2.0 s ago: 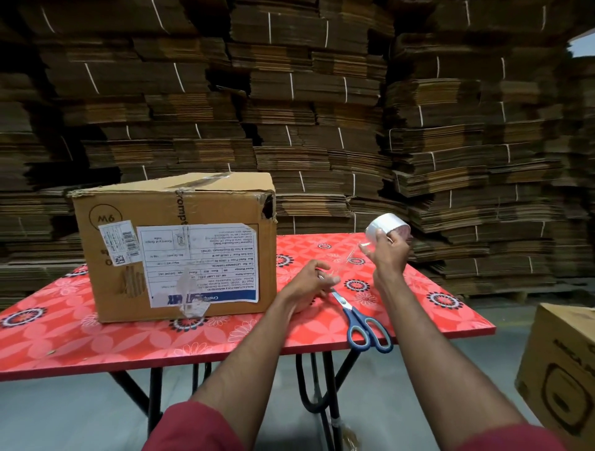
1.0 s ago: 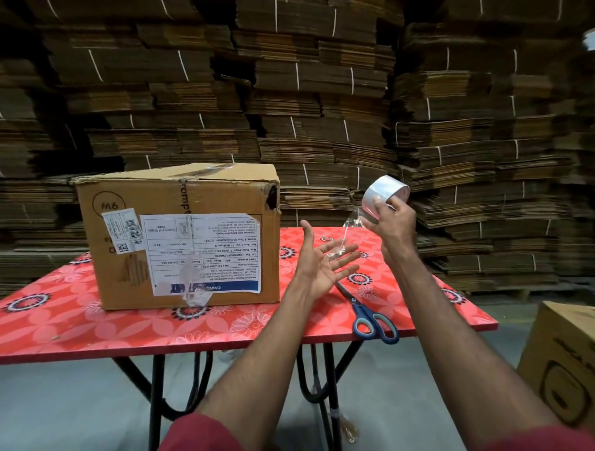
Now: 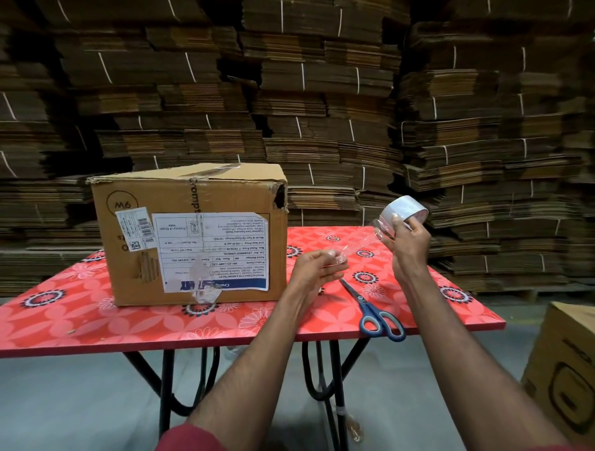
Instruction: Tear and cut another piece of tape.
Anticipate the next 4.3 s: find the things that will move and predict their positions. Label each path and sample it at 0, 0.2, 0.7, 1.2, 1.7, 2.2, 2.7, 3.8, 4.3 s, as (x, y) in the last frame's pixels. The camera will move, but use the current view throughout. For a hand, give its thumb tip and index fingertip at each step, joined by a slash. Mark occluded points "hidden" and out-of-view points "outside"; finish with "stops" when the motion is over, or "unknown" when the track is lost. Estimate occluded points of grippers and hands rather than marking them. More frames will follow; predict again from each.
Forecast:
blue-handled scissors: (370, 312) (370, 312) (370, 312) (370, 312) (370, 312) (370, 312) (376, 315) (388, 319) (380, 307)
roll of clear tape: (403, 214) (400, 219) (399, 231) (396, 261) (395, 264) (408, 297) stops
piece of clear tape: (358, 244) (360, 244) (360, 249) (358, 261) (356, 259) (357, 262) (356, 264) stops
left hand: (336, 255)/(340, 257) (339, 245)/(345, 259) (339, 260)/(341, 259) (342, 265)/(341, 269) (343, 263)/(341, 267) (342, 265)/(341, 269) (342, 269)/(341, 270) stops
right hand: (394, 217)/(393, 214) (391, 221)/(389, 218) (391, 229)/(392, 227) (387, 252)/(396, 258) (374, 259)/(383, 267) (382, 305)/(383, 315) (385, 329)/(402, 329) (385, 326)/(383, 335) (377, 295)/(373, 329)

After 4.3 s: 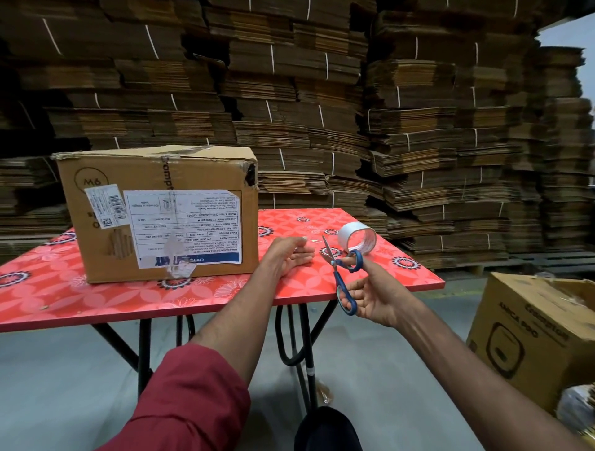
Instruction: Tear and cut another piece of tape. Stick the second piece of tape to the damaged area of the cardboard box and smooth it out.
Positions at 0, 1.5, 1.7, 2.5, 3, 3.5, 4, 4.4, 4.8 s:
blue-handled scissors: (341, 272) (332, 259) (330, 260) (319, 277) stops
piece of clear tape: (320, 240) (313, 239) (315, 238) (313, 228) (303, 225) (295, 213) (259, 197) (252, 200) (247, 196)
left hand: (307, 244)/(309, 246) (306, 242)/(309, 243) (306, 240)/(307, 239) (304, 232)/(307, 234) (296, 231)/(299, 233) (286, 217)/(285, 218) (252, 205)/(252, 206) (244, 207)/(244, 201) (239, 194)/(238, 196)
right hand: (338, 261)/(335, 291) (328, 261)/(330, 263) (330, 266)/(329, 271) (323, 214)/(321, 232) (306, 220)/(304, 219) (299, 203)/(300, 197) (266, 192)/(266, 185) (262, 191)/(270, 180) (257, 191)/(259, 188)

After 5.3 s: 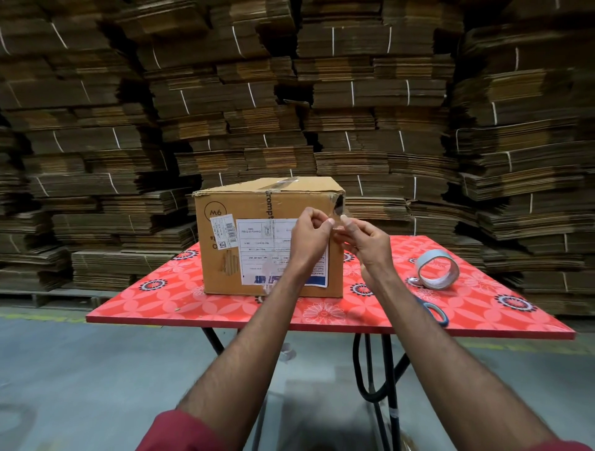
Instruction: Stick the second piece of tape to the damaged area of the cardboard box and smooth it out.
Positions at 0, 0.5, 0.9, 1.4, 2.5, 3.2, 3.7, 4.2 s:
piece of clear tape: (337, 223) (343, 221) (342, 220) (338, 216) (339, 213) (337, 212) stops
left hand: (331, 219)/(328, 220) (346, 220)/(335, 207) (336, 212)/(339, 209) (327, 212)/(318, 209) (330, 210)/(325, 209) (329, 217)/(320, 180) (329, 216)/(322, 187) (330, 216)/(323, 186)
right hand: (343, 220)/(342, 222) (345, 224)/(344, 223) (339, 228)/(345, 221) (347, 215)/(345, 217) (347, 208)/(346, 208) (343, 209)/(346, 208) (345, 209)/(347, 211) (368, 210)/(348, 209)

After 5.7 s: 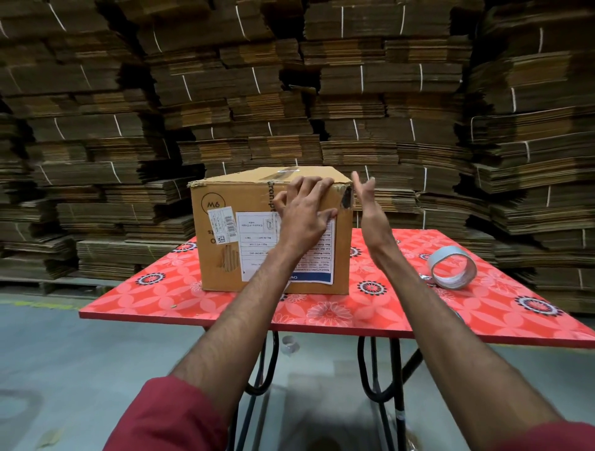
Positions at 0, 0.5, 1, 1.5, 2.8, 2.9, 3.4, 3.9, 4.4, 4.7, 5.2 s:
left hand: (335, 210)/(329, 178) (333, 209)/(327, 177) (332, 213)/(327, 176) (328, 214)/(327, 176) (326, 214)/(327, 177) (326, 214)/(327, 177) (324, 210)/(328, 177) (321, 211)/(328, 177) (321, 212)/(329, 177) (327, 207)/(328, 177) (335, 206)/(329, 178)
right hand: (371, 178)/(354, 172) (332, 189)/(331, 181) (331, 214)/(339, 170) (345, 214)/(339, 174) (342, 216)/(355, 192) (342, 218)/(356, 194) (361, 209)/(351, 195) (375, 208)/(355, 201) (368, 191)/(353, 181) (351, 197)/(350, 187) (336, 211)/(348, 185)

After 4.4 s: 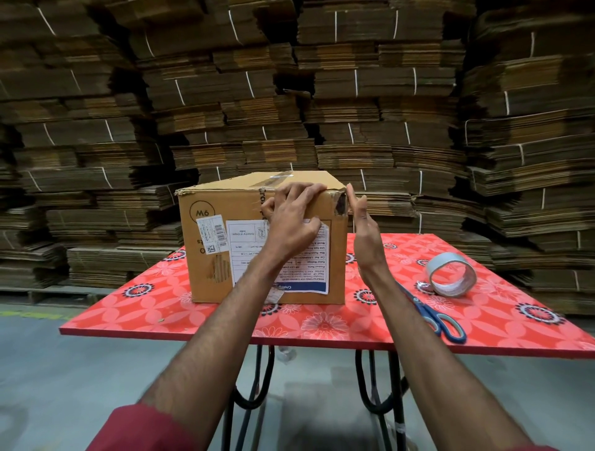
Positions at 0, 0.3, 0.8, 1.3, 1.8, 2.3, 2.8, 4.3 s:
left hand: (315, 219)/(323, 183) (322, 214)/(322, 183) (330, 213)/(323, 184) (329, 214)/(322, 184) (325, 216)/(321, 183) (297, 211)/(290, 179) (277, 176)/(274, 177) (305, 285)/(299, 249)
right hand: (363, 197)/(348, 186) (346, 203)/(345, 193) (331, 218)/(343, 191) (344, 216)/(345, 192) (339, 204)/(338, 181) (340, 191)/(337, 191) (320, 185)/(319, 186) (325, 235)/(339, 204)

